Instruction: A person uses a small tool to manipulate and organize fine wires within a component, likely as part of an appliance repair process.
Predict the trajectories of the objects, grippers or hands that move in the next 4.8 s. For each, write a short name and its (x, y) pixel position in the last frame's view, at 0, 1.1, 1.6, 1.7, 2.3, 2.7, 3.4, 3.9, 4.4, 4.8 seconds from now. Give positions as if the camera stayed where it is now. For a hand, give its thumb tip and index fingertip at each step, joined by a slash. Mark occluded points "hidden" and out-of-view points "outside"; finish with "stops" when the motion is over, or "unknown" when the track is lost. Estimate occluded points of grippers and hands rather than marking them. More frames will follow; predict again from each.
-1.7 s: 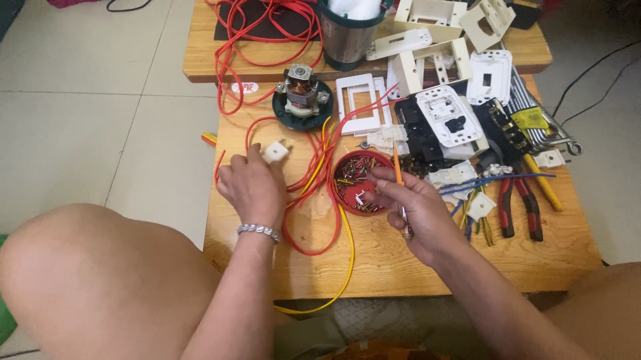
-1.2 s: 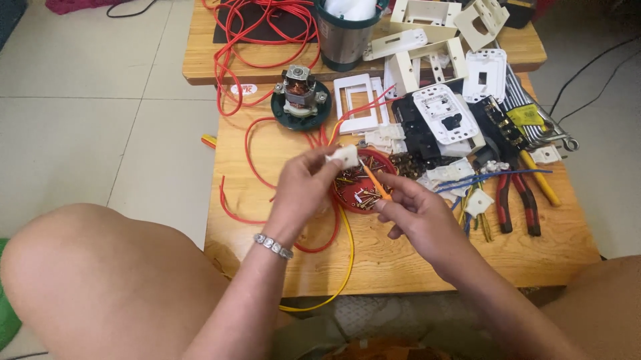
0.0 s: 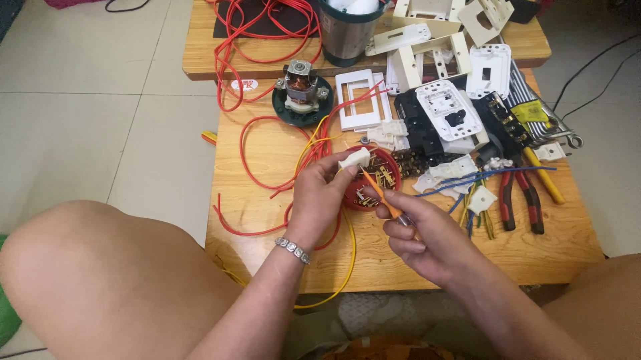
orange tester screwdriver: (385, 198) (374, 191) (375, 194) (374, 194) (378, 192) (384, 204) (385, 204) (386, 206) (394, 211) (396, 210)
white two-pin plug body: (355, 160) (355, 171) (357, 172) (358, 173) (361, 176) (361, 176) (362, 180) stops
left hand: (355, 171)/(352, 151) (353, 182)/(352, 168) (355, 182)/(354, 168) (354, 182)/(354, 169) (358, 187)/(354, 172) (357, 185)/(353, 173) (359, 191)/(354, 174) (359, 197)/(357, 177) (362, 197)/(359, 179) (362, 200)/(362, 179)
right hand: (386, 192)/(372, 195) (385, 203)/(377, 189) (380, 207)/(376, 192) (383, 214)/(375, 190) (392, 218)/(380, 190) (385, 211)/(376, 205) (399, 213)/(385, 206) (396, 220)/(389, 206) (393, 226)/(389, 206) (393, 227)/(390, 203)

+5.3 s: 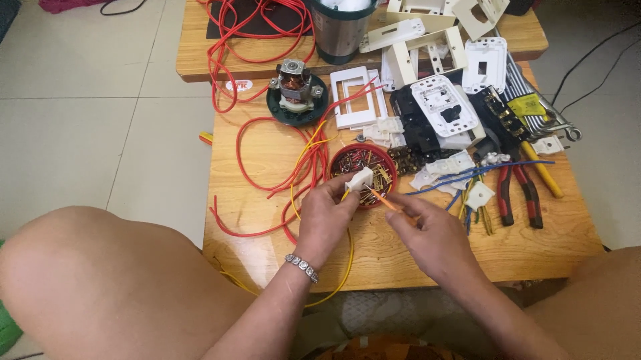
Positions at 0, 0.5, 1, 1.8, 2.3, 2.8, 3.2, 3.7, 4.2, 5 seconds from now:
orange tester screwdriver: (391, 205) (387, 206) (388, 207) (393, 222) (393, 209) (384, 203) (394, 209) (395, 200) (382, 186) (376, 198)
white two-pin plug body: (360, 180) (362, 183) (362, 180) (358, 179) (358, 180) (360, 180) (362, 184) (351, 172) (351, 169) (356, 174)
left hand: (357, 198)/(358, 177) (357, 201)/(361, 178) (357, 201)/(360, 176) (355, 194)/(354, 178) (353, 195)/(353, 178) (356, 195)/(356, 177) (352, 202)/(359, 177) (348, 186)/(345, 170) (350, 182)/(344, 167) (354, 183)/(348, 172)
right hand: (390, 217)/(389, 202) (395, 220)/(389, 209) (391, 225)/(388, 207) (393, 211)/(383, 210) (390, 221)/(389, 201) (395, 214)/(387, 207) (395, 226)/(394, 209) (398, 215)/(398, 203) (392, 200)/(383, 187) (383, 201)/(376, 187)

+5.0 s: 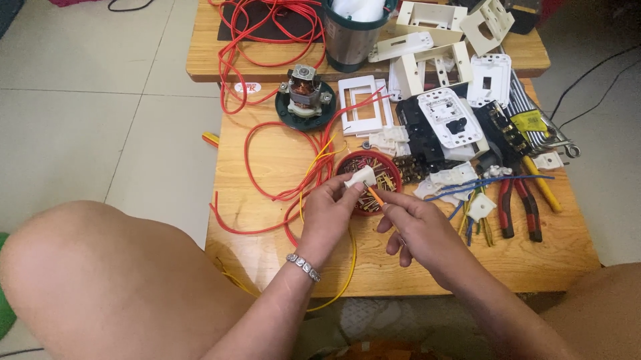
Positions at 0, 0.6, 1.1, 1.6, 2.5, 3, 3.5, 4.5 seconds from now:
orange tester screwdriver: (382, 204) (380, 204) (387, 209) (398, 199) (414, 182) (426, 173) (436, 152) (368, 194)
white two-pin plug body: (362, 179) (365, 187) (372, 197) (365, 183) (383, 181) (358, 169) (356, 170) (342, 177)
white plug cover: hidden hidden hidden hidden (386, 182) (394, 180) (402, 140) (402, 140)
left hand: (360, 188)/(354, 177) (363, 196)/(363, 183) (372, 208)/(371, 193) (367, 195)/(362, 181) (376, 192)/(373, 170) (347, 173)/(351, 166) (345, 177)/(349, 166) (335, 166)/(348, 155)
right hand: (389, 208)/(381, 193) (390, 211)/(382, 199) (393, 222)/(385, 210) (413, 205)/(405, 197) (383, 185)/(391, 183) (400, 177)/(404, 170) (409, 152)/(427, 140) (376, 206)/(364, 173)

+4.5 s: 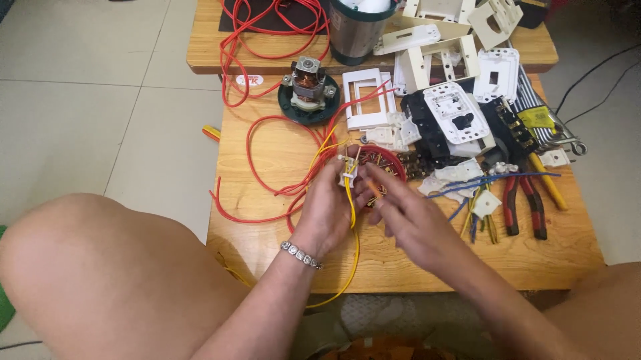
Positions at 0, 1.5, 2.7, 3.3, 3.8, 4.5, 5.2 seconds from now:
orange tester screwdriver: (375, 188) (353, 201) hidden (389, 209) (394, 208) (396, 184) (388, 186)
white two-pin plug body: (348, 170) (339, 179) (322, 178) (323, 171) (334, 170) stops
long yellow wire: (358, 245) (358, 259) (352, 270) (359, 247) stops
left hand: (340, 159)/(353, 148) (328, 166)/(344, 156) (331, 171)/(339, 172) (334, 160)/(340, 163) (352, 166)/(352, 160) (366, 170)/(360, 163) (358, 163)/(360, 162)
right hand: (383, 200)/(370, 167) (365, 221)/(347, 182) (354, 226)/(341, 188) (396, 221)/(381, 192) (402, 218)/(387, 197) (395, 201)/(394, 176) (396, 197)/(388, 181)

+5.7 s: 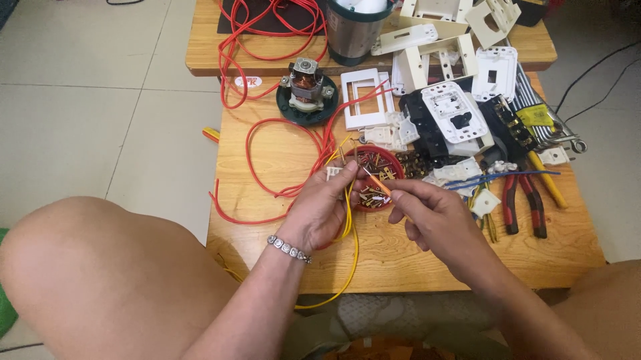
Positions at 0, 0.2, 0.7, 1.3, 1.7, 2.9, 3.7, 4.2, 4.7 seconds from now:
orange tester screwdriver: (385, 189) (385, 191) (400, 207) (390, 200) (392, 200) (398, 202) (394, 200) (404, 198) (407, 195)
white two-pin plug body: (334, 173) (335, 174) (336, 176) (339, 184) (339, 182) (334, 181) (335, 183) (332, 185) (344, 190)
left hand: (355, 161)/(354, 164) (358, 160)/(358, 165) (362, 168)/(360, 171) (362, 181)/(362, 182) (364, 178)/(363, 179) (366, 174)/(363, 174) (363, 179)/(361, 178) (355, 186)/(352, 183) (357, 195)/(354, 189)
right hand: (399, 195)/(386, 184) (399, 196)/(387, 185) (406, 198)/(394, 194) (405, 210)/(395, 200) (401, 214)/(396, 197) (401, 217)/(406, 202) (405, 211)/(400, 210) (419, 203)/(410, 212) (422, 201)/(414, 211)

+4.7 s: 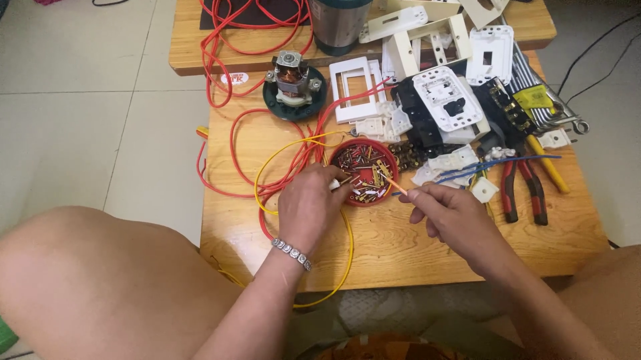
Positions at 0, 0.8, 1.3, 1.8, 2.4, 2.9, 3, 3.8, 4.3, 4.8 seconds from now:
orange tester screwdriver: (399, 187) (394, 158) (387, 160) (365, 180) (371, 184) (381, 190) stops
white two-pin plug body: (335, 185) (337, 179) (331, 180) (310, 170) (315, 172) (314, 177) stops
left hand: (348, 189)/(345, 183) (362, 194)/(362, 173) (358, 178)/(358, 179) (334, 154)/(338, 155) (343, 164)/(342, 162) (343, 169)/(342, 169) stops
right hand: (414, 193)/(407, 203) (378, 165)/(378, 173) (374, 172)/(372, 172) (381, 190)/(369, 175) (385, 197)/(376, 182) (381, 203)/(372, 181) (383, 200)/(372, 180) (384, 201)/(375, 178) (386, 203)/(378, 181) (388, 204)/(381, 179)

